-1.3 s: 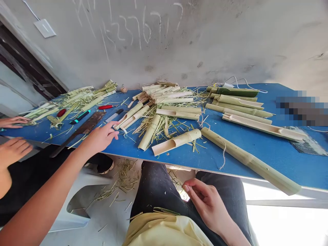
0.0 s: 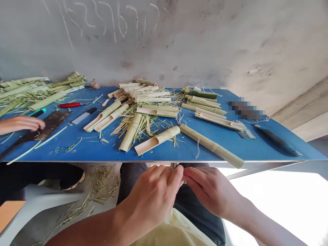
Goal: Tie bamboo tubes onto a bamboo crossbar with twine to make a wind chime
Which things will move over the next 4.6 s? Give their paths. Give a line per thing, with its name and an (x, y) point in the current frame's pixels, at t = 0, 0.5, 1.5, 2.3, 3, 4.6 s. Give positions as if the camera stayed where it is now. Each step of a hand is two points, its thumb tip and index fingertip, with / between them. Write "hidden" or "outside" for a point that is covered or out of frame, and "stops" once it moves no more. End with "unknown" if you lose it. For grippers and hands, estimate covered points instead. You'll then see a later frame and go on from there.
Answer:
short notched bamboo tube: (158, 140) (158, 140) (158, 140) (152, 139) (149, 154) (163, 167)
piece of twine: (177, 166) (200, 170) (199, 170) (216, 176) (205, 183) hidden
left hand: (180, 181)/(183, 176) (201, 177)/(205, 185) (193, 156)/(196, 163) (162, 119)/(165, 127) (148, 130)/(157, 133) unknown
right hand: (184, 175)/(180, 182) (207, 171)/(205, 180) (207, 170)/(208, 175) (254, 154)/(258, 169) (232, 163)/(237, 182) (173, 155)/(171, 167)

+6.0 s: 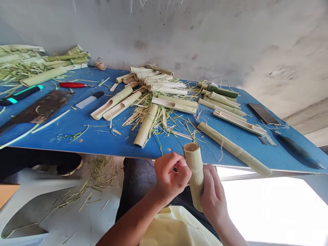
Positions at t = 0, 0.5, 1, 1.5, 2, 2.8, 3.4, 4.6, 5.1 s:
short notched bamboo tube: (196, 176) (201, 177) (204, 172) (205, 177) (225, 174) (181, 175) (177, 176) (174, 169) (175, 167)
piece of twine: (192, 186) (191, 189) (196, 192) (201, 195) (209, 188) (224, 177) (227, 188) hidden hidden
left hand: (181, 161)/(182, 171) (193, 158)/(190, 170) (193, 162)/(189, 169) (197, 157)/(193, 169) (200, 177)/(196, 190) (178, 156)/(181, 147) (178, 163)/(178, 152) (184, 171)/(176, 155) (185, 171)/(177, 156)
right hand: (208, 168)/(200, 181) (210, 167)/(200, 179) (217, 172)/(211, 182) (215, 165)/(207, 179) (232, 160)/(216, 171) (252, 178)/(250, 189) (258, 183)/(257, 199) unknown

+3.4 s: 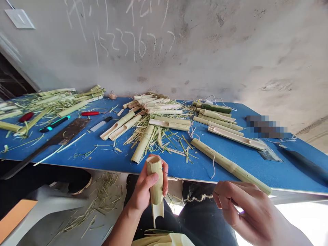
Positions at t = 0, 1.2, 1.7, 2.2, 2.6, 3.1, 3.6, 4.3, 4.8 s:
short notched bamboo tube: (156, 186) (156, 180) (157, 179) (162, 186) (165, 191) (167, 193) (167, 186) (169, 176) (178, 170)
piece of twine: (199, 198) hidden hidden hidden (199, 192) (185, 195) hidden hidden (191, 177)
thin wire needle: hidden hidden hidden hidden (168, 190) (170, 191) (164, 181) hidden hidden
left hand: (156, 174)/(161, 165) (163, 182)/(160, 169) (165, 183)/(160, 169) (167, 197)/(166, 179) (175, 207)/(167, 182) (178, 228)/(169, 186) (152, 173)/(177, 174) (152, 152)/(162, 160) (153, 139)/(164, 149)

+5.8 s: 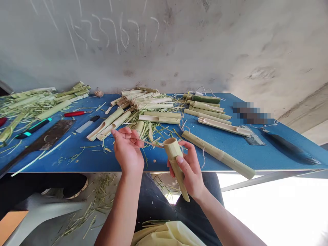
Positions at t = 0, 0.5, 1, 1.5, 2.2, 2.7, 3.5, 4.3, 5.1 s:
short notched bamboo tube: (177, 167) (190, 164) (192, 166) (186, 164) (178, 174) hidden hidden (142, 214) (140, 203)
piece of twine: (154, 143) (163, 141) (163, 160) (165, 160) (146, 164) (156, 182) (159, 178) (155, 194) (148, 177)
thin wire needle: (131, 139) (96, 134) hidden hidden hidden hidden hidden hidden hidden
left hand: (109, 122)/(128, 131) (79, 123)/(103, 131) (104, 145)/(106, 145) (89, 144)/(95, 143) (157, 158)/(169, 153) (153, 166)/(161, 173) (157, 178)/(166, 175) (146, 181)/(145, 191) (145, 180)/(150, 184)
right hand: (178, 154)/(178, 146) (192, 147)/(184, 153) (192, 147)/(185, 152) (188, 146)/(182, 150) (178, 171)/(180, 165) (162, 177)/(166, 189) (161, 179)/(156, 173) (149, 180)/(151, 181) (150, 177)/(146, 178)

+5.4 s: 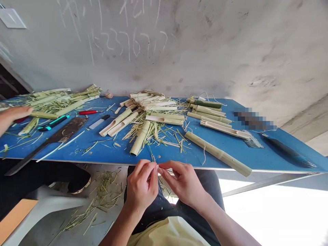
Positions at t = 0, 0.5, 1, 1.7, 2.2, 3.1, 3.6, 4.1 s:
short notched bamboo tube: (148, 183) (155, 190) (151, 188) (151, 185) (150, 184) (151, 184) (152, 181) (143, 176)
piece of twine: (158, 167) (157, 175) (152, 174) (152, 178) (150, 178) (151, 176) (154, 179) (157, 178)
left hand: (154, 166)/(159, 168) (152, 173)/(154, 174) (150, 174)/(151, 177) (142, 171)/(142, 183) (142, 173)/(140, 185) (146, 177)/(148, 186) (150, 185)/(152, 189) (138, 180)/(141, 184)
right hand: (159, 169)/(155, 171) (158, 170)/(158, 179) (154, 171)/(154, 177) (158, 169)/(162, 181) (156, 173)/(160, 186) (153, 174)/(155, 176) (158, 174)/(155, 177) (168, 170)/(164, 182)

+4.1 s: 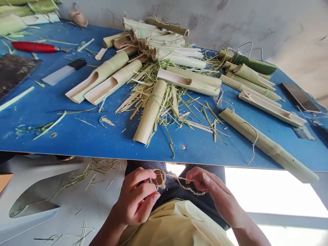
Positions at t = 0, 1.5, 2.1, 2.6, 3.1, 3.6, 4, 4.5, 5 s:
short notched bamboo tube: (158, 180) (155, 177) (156, 175) (153, 180) (160, 190) (158, 188) (165, 189) (164, 177) (163, 176)
piece of twine: (180, 182) (158, 175) (158, 173) (159, 184) (163, 185) (166, 184) (177, 190) (173, 194) (173, 199)
left hand: (151, 189)/(155, 193) (144, 184)/(148, 186) (143, 180)/(148, 182) (146, 180)/(148, 187) (155, 189)/(163, 179) (150, 187)/(162, 175) (158, 186)/(169, 177) (155, 179)/(159, 176) (153, 178)/(158, 177)
right hand: (198, 172)/(187, 183) (169, 171)/(173, 188) (164, 179)/(167, 191) (166, 187)/(168, 199) (177, 176)/(167, 183) (175, 182)/(170, 193) (187, 178)/(178, 188) (181, 177)/(181, 188) (178, 177)/(178, 188)

